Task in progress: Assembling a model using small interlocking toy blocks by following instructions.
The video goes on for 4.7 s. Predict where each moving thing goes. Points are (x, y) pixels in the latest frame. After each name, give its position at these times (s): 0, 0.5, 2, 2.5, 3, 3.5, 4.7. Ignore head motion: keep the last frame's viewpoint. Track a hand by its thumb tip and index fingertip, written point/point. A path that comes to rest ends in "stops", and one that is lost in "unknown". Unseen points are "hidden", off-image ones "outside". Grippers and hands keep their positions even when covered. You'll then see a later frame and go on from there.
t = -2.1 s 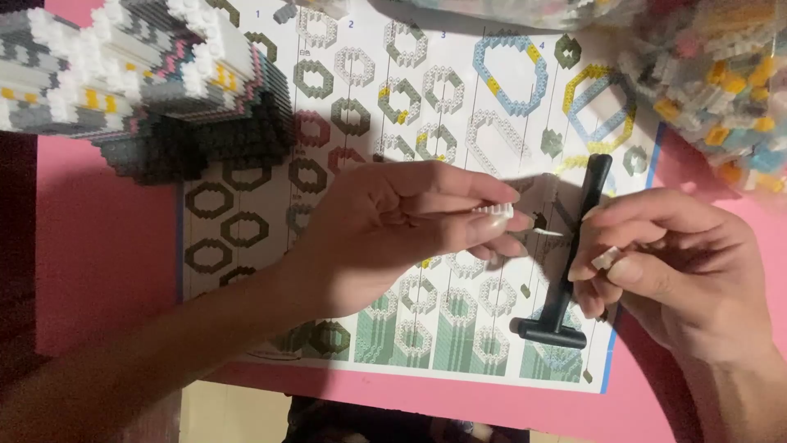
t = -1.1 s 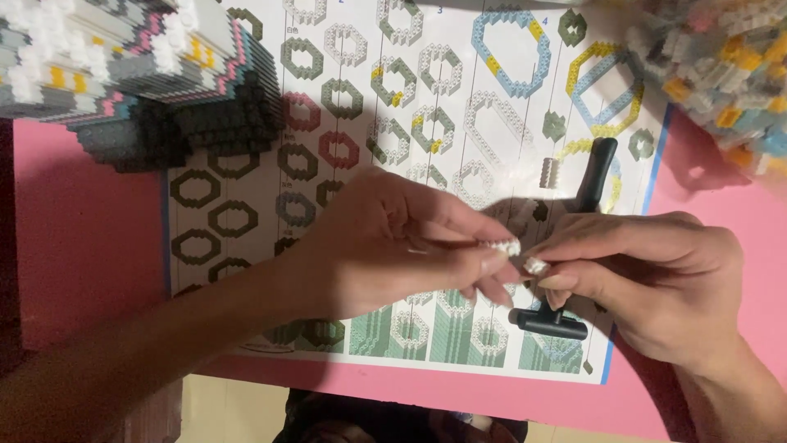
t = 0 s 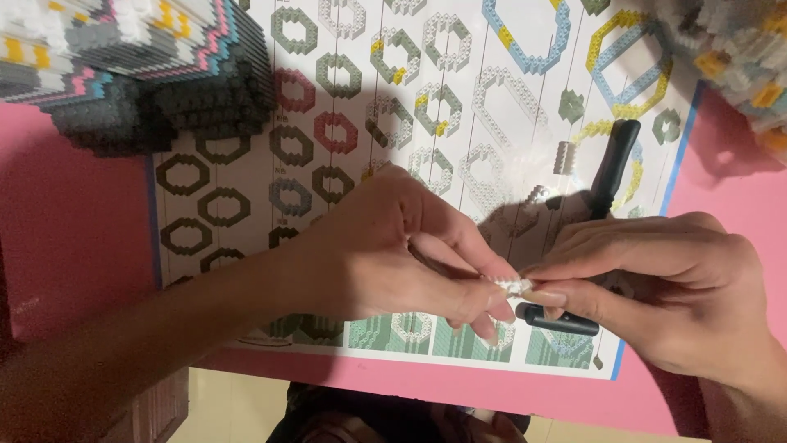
long white block strip: (508, 285) (505, 287) (491, 288) (496, 292) (495, 285) (515, 264) (505, 226)
small white block: (525, 285) (524, 290) (505, 292) (507, 294) (506, 286) (519, 264) hidden
left hand: (503, 307)/(518, 294) (501, 308)/(510, 309) (496, 302)/(511, 298) (499, 313)/(459, 340) (502, 304)/(413, 319) (502, 290)/(517, 239) (513, 239)/(529, 211)
right hand: (539, 298)/(534, 276) (539, 301)/(534, 274) (523, 305)/(519, 285) (527, 307)/(515, 286) (522, 298)/(518, 279) (527, 283)/(531, 260) (630, 206)/(654, 191)

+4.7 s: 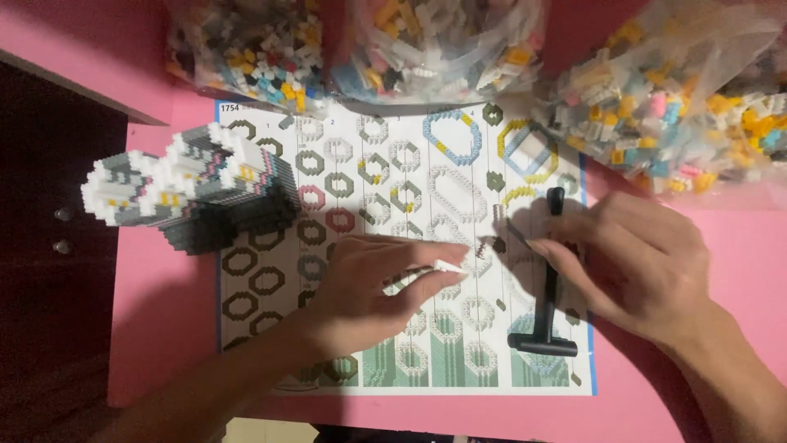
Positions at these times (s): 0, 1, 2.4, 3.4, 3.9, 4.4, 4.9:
long white block strip: (483, 247) (491, 265) (469, 265) (448, 245) (415, 199) (454, 260) (452, 271)
small white block: hidden hidden hidden outside (531, 253) (491, 257) (484, 276)
left hand: (458, 276)/(461, 255) (470, 278)/(470, 227) (457, 283)/(469, 254) (438, 266)/(467, 236) (410, 220)/(439, 194) (441, 285)/(462, 253) (446, 295)/(467, 278)
right hand: (537, 244)/(551, 232) (504, 281)/(514, 261) (743, 102)/outside (774, 251)/(732, 275) (531, 263)/(524, 253) (499, 277)/(493, 252) (493, 288)/(481, 263)

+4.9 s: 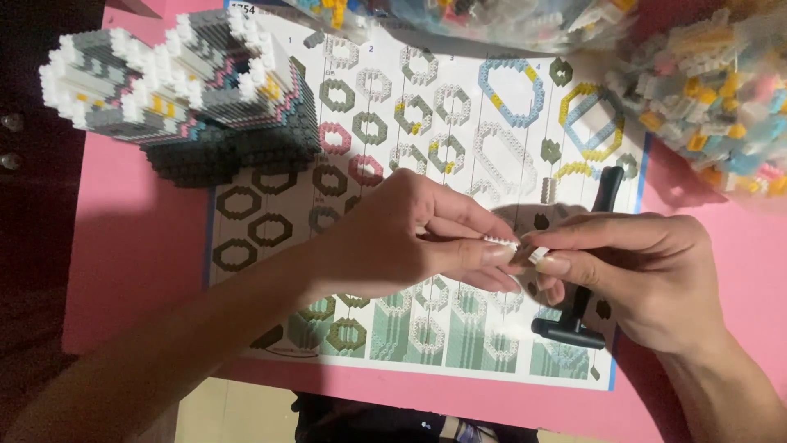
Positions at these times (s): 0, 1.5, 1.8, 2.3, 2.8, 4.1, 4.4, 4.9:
long white block strip: (499, 244) (504, 252) (502, 241) (502, 247) (504, 256) (520, 235) (539, 236) (649, 218)
left hand: (500, 271)/(518, 254) (507, 276)/(521, 258) (504, 258)/(503, 267) (503, 261)/(480, 293) (501, 271)/(515, 266) (503, 241)/(513, 233) (511, 246)/(514, 228) (496, 203)/(487, 174)
right hand: (548, 269)/(538, 239) (544, 269)/(536, 251) (546, 266)/(541, 244) (542, 264)/(542, 239) (543, 269)/(536, 250) (537, 239)/(542, 232) (538, 252)/(540, 221) (649, 225)/(645, 213)

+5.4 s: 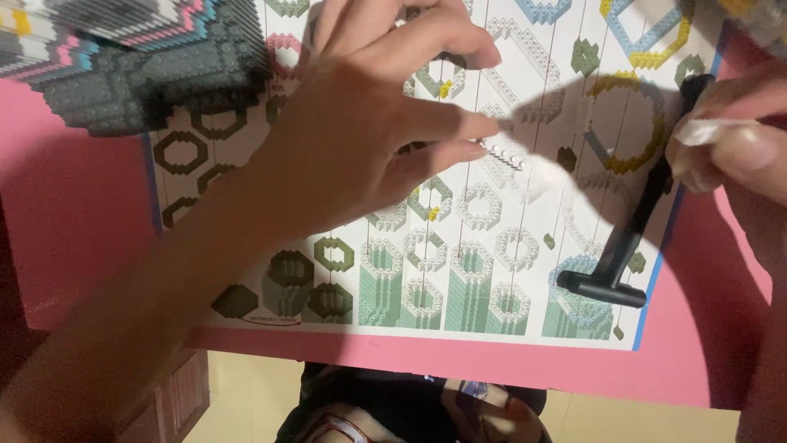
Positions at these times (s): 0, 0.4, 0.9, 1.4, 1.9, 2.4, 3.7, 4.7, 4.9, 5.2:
long white block strip: (503, 154) (503, 154) (510, 169) (565, 154) (532, 112) (415, 58) (494, 146) (474, 147) (481, 138) (488, 133)
long white block strip: (716, 128) (704, 127) (680, 129) (635, 155) (660, 199) (726, 197) (562, 195) (549, 204) stops
left hand: (499, 147)/(448, 147) (498, 180)/(508, 125) (509, 145)/(503, 163) (543, 122)/(565, 106) (505, 122)/(522, 87) (462, 60)/(527, 20) (489, 107)/(466, 133) (467, 144)/(470, 121) (468, 120)/(468, 123) (479, 117)/(465, 124)
right hand: (730, 138)/(683, 130) (709, 148)/(706, 128) (688, 144)/(683, 120) (641, 175)/(658, 143) (663, 211)/(685, 175) (709, 215)/(702, 228) (542, 233)/(567, 202) (544, 237)/(577, 183) (553, 232)/(593, 176) (574, 239)/(614, 210)

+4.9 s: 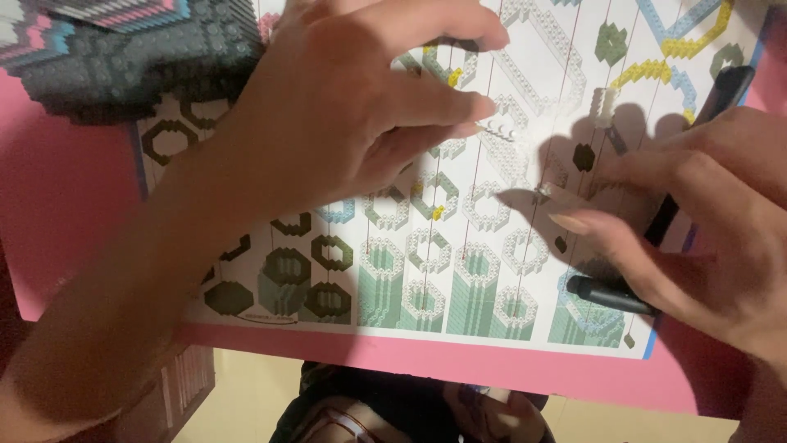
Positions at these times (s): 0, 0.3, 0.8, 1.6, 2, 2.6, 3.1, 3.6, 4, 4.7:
long white block strip: (497, 128) (505, 123) (523, 113) hidden hidden (458, 33) (508, 45) (546, 173) stops
small white block: hidden hidden hidden outside outside (683, 120) (663, 168) (564, 200) (568, 189) (578, 179)
left hand: (483, 108)/(483, 111) (496, 105)/(480, 112) (502, 130)/(539, 87) (507, 112)/(521, 92) outside (466, 22)/outside (488, 82)/(521, 35) (533, 201)/(564, 170) (532, 202)/(563, 190) (532, 199)/(570, 157)
right hand: (569, 229)/(615, 171) (596, 241)/(640, 209) unknown

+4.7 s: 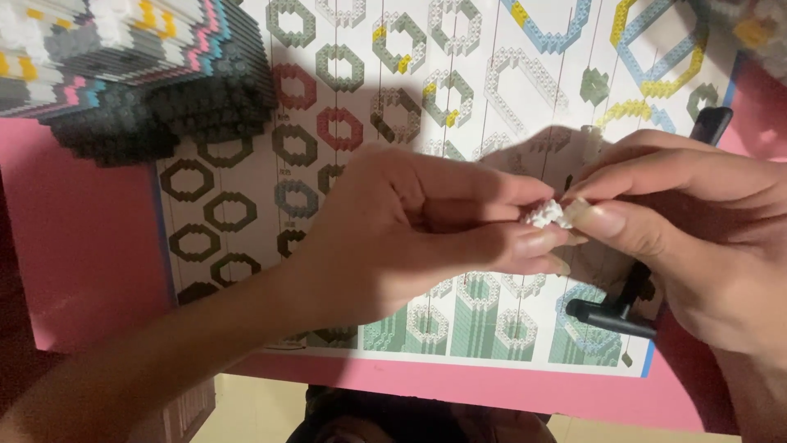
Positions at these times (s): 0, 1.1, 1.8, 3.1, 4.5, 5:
long white block strip: (544, 215) (539, 214) (539, 214) (532, 216) (509, 137) (502, 143)
left hand: (529, 243)/(563, 201) (513, 244)/(544, 207) (513, 246)/(542, 206) (521, 252)/(535, 216) (539, 187)/(536, 175) (500, 158)/(526, 125)
right hand: (586, 210)/(579, 196) (586, 209)/(575, 197) (585, 207)/(573, 196) (560, 200)/(567, 205) unknown

